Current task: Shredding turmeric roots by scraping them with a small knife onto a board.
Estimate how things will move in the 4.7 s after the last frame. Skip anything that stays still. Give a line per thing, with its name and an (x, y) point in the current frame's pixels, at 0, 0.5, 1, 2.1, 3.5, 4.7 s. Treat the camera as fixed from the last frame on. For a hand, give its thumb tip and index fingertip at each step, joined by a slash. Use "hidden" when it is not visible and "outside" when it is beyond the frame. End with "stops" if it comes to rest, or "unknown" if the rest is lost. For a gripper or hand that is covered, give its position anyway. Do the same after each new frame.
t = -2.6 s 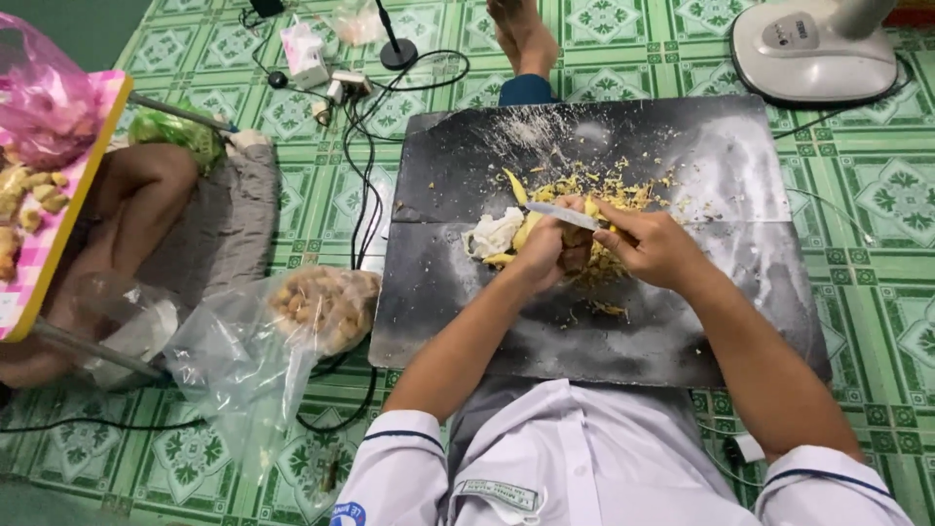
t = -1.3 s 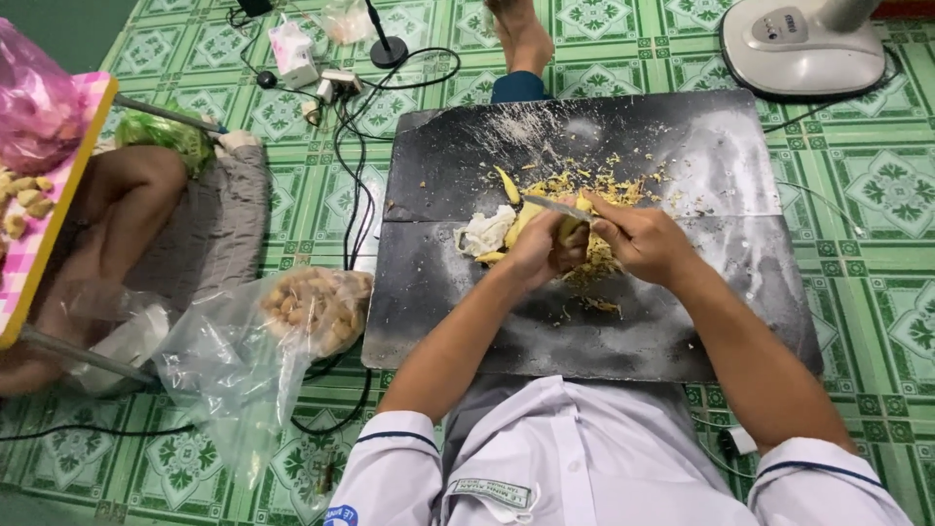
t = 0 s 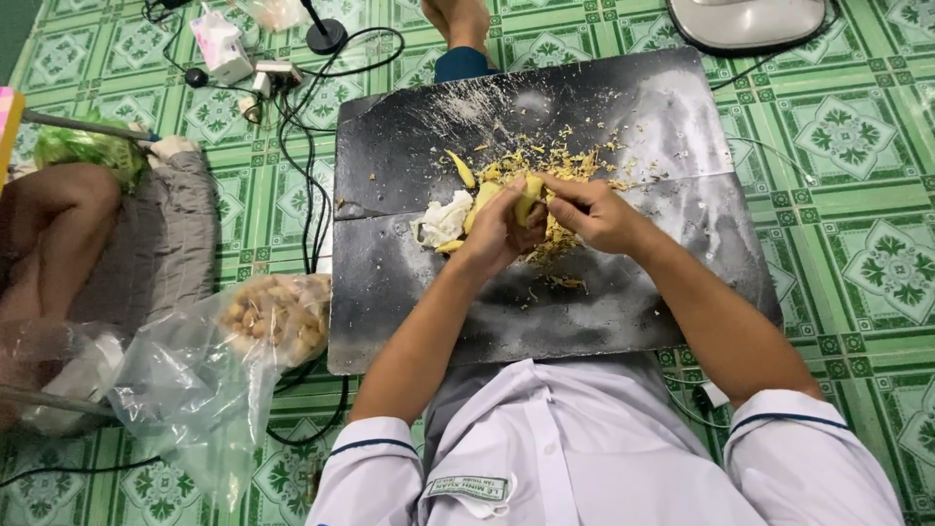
left hand: (521, 179)/(545, 182) (522, 184)/(541, 182) (519, 186)/(543, 176) (519, 176)/(532, 191) (519, 167)/(527, 204) (515, 180)/(527, 201)

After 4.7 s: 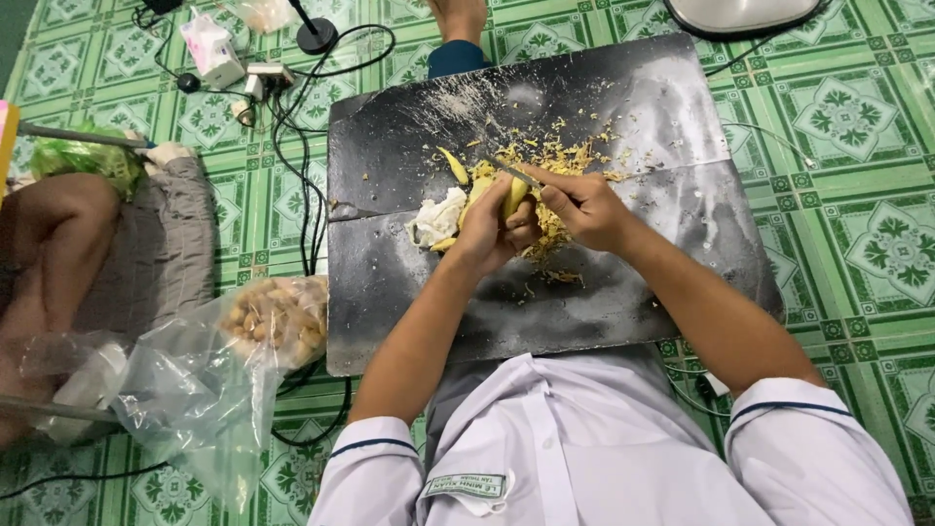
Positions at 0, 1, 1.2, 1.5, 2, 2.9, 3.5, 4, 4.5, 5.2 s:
small knife with yellow handle: (541, 186) (529, 200) (526, 201) (526, 195) (528, 193) (529, 198) (524, 198) (529, 196) (528, 198) (533, 188)
left hand: (506, 176)/(519, 197) (513, 166)/(510, 217) (510, 164)/(511, 218) (508, 182)/(530, 199) (509, 178)/(531, 187) (507, 176)/(537, 180) (501, 168)/(520, 172) (506, 172)/(523, 178) (504, 172)/(525, 170) (509, 178)/(527, 184)
right hand: (546, 188)/(521, 167) (533, 205)/(515, 165) (532, 207)/(516, 167) (532, 201)/(515, 171) (533, 195)/(514, 167) (530, 204)/(519, 170) (529, 203)/(514, 165) (534, 202)/(516, 166) (534, 203)/(515, 166) (539, 192)/(521, 162)

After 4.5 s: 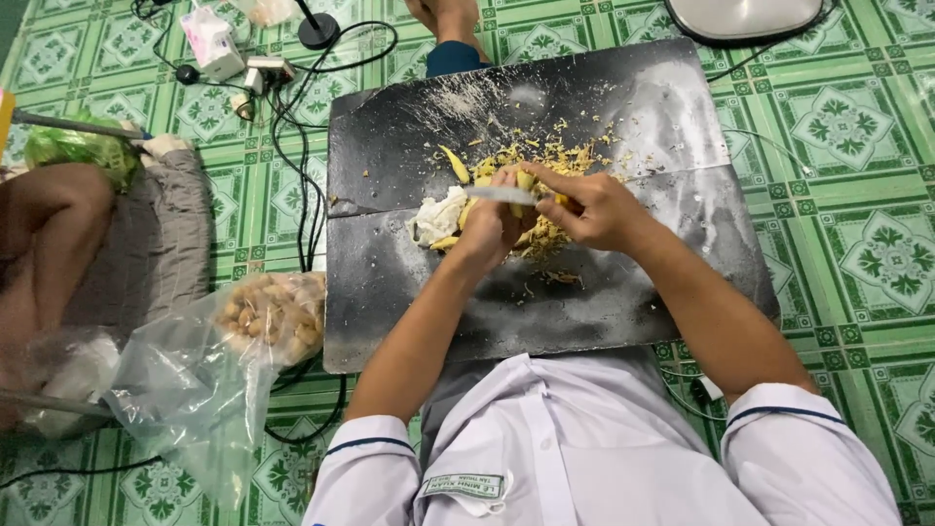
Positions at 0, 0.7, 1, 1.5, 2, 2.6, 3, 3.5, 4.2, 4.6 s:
peeled yellow turmeric root: (523, 188) (520, 201) (520, 203) (518, 199) (522, 202) stops
left hand: (508, 171)/(529, 170) (513, 177)/(530, 184) (521, 183)/(539, 173) (512, 172)/(532, 172) (523, 186)/(538, 173) (519, 179)/(531, 191) stops

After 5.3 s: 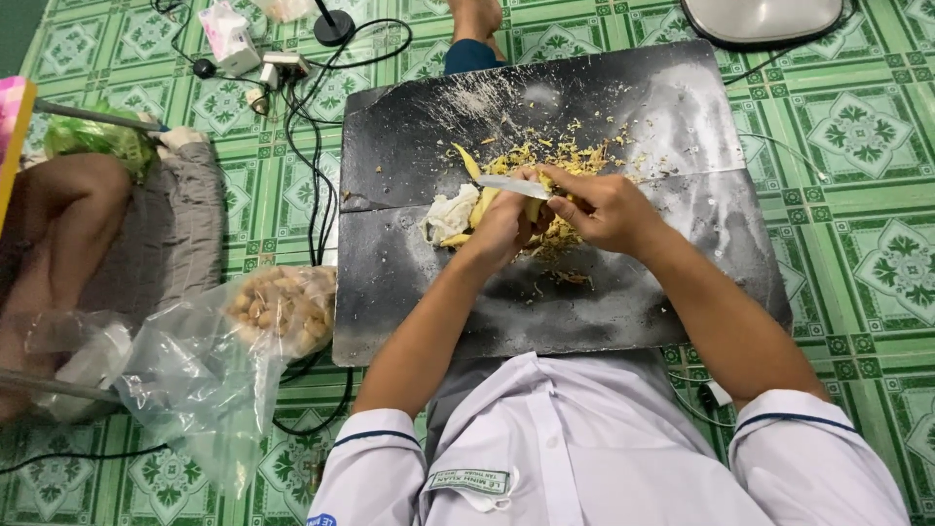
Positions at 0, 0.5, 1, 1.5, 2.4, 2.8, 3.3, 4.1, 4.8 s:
peeled yellow turmeric root: (535, 205) (534, 205) (533, 203) (535, 198) (539, 190) stops

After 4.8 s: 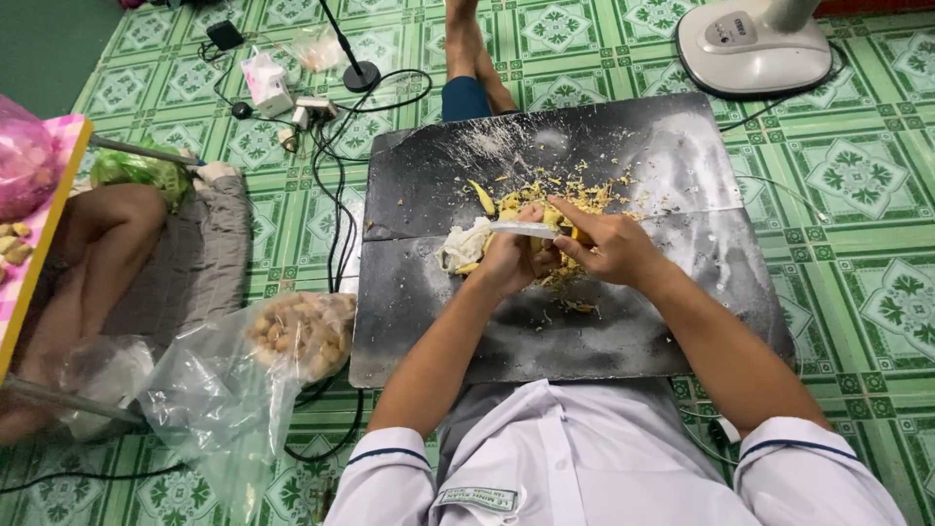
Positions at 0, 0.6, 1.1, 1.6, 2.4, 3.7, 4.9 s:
small knife with yellow handle: (555, 232) (556, 232) (555, 233) (547, 239) (549, 238) (569, 183) (521, 166)
peeled yellow turmeric root: (549, 219) (552, 219) (550, 218) (546, 224) (549, 223) (517, 203) (481, 198)
left hand: (540, 208)/(540, 218) (542, 208)/(541, 218) (541, 206)/(540, 217) (539, 206)/(542, 209) (541, 210)/(540, 216) (513, 201)/(522, 182) (490, 189)/(475, 174)
right hand: (557, 239)/(548, 195) (560, 239)/(550, 195) (561, 240)/(550, 193) (554, 247)/(543, 195) (554, 246)/(546, 197) (576, 203)/(592, 149) (692, 351)/(583, 366)

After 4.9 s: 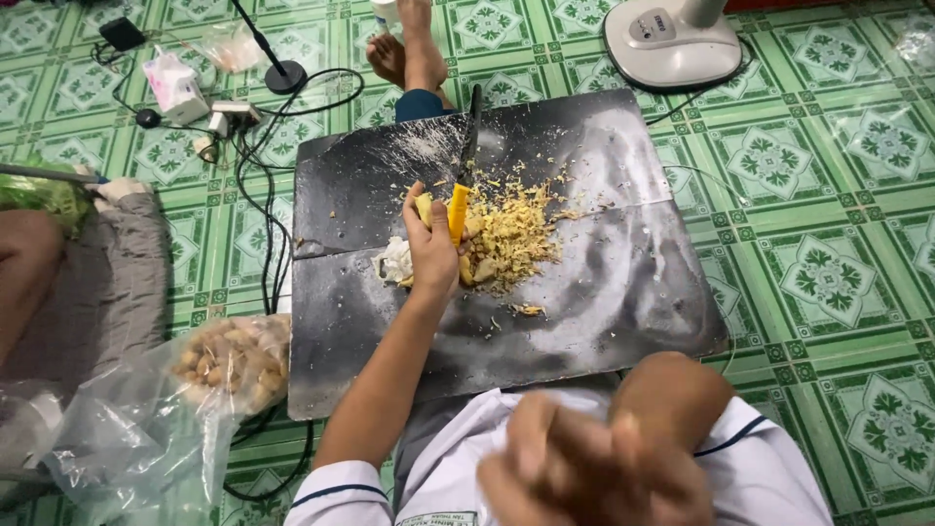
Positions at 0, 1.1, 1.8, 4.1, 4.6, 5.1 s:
left hand: (433, 200)/(417, 184) (435, 201)/(423, 185) (433, 200)/(423, 183) (441, 202)/(435, 186) stops
right hand: (638, 363)/(534, 390) (601, 407)/(562, 421) (605, 456)/(566, 473) unknown

